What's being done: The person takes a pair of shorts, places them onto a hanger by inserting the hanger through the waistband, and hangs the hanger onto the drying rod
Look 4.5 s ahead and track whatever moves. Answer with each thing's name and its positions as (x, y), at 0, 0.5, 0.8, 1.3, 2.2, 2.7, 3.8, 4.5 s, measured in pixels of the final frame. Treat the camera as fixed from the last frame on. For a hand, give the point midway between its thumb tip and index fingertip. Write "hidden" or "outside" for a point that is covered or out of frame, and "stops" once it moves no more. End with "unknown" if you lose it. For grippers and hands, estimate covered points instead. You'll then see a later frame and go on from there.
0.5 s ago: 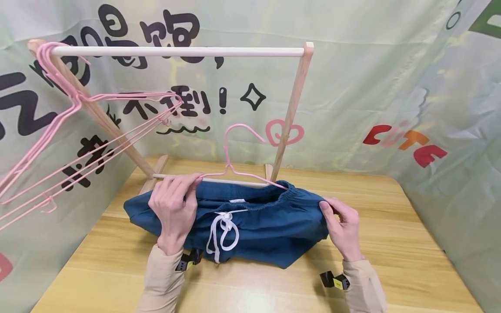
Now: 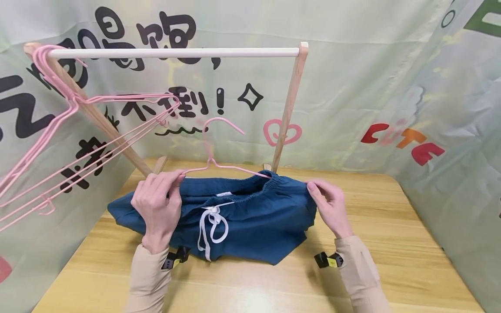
blue drawstring shorts: (223, 217) (209, 207) (199, 201) (179, 187) (163, 175) (155, 161) (151, 164) (149, 168)
pink wire hanger: (211, 161) (191, 150) (181, 142) (158, 124) (141, 100) (128, 86) (134, 91) (134, 99)
left hand: (184, 172) (164, 163) (153, 156) (131, 140) (112, 120) (103, 106) (110, 111) (111, 117)
right hand: (311, 184) (297, 141) (293, 115) (287, 105) stops

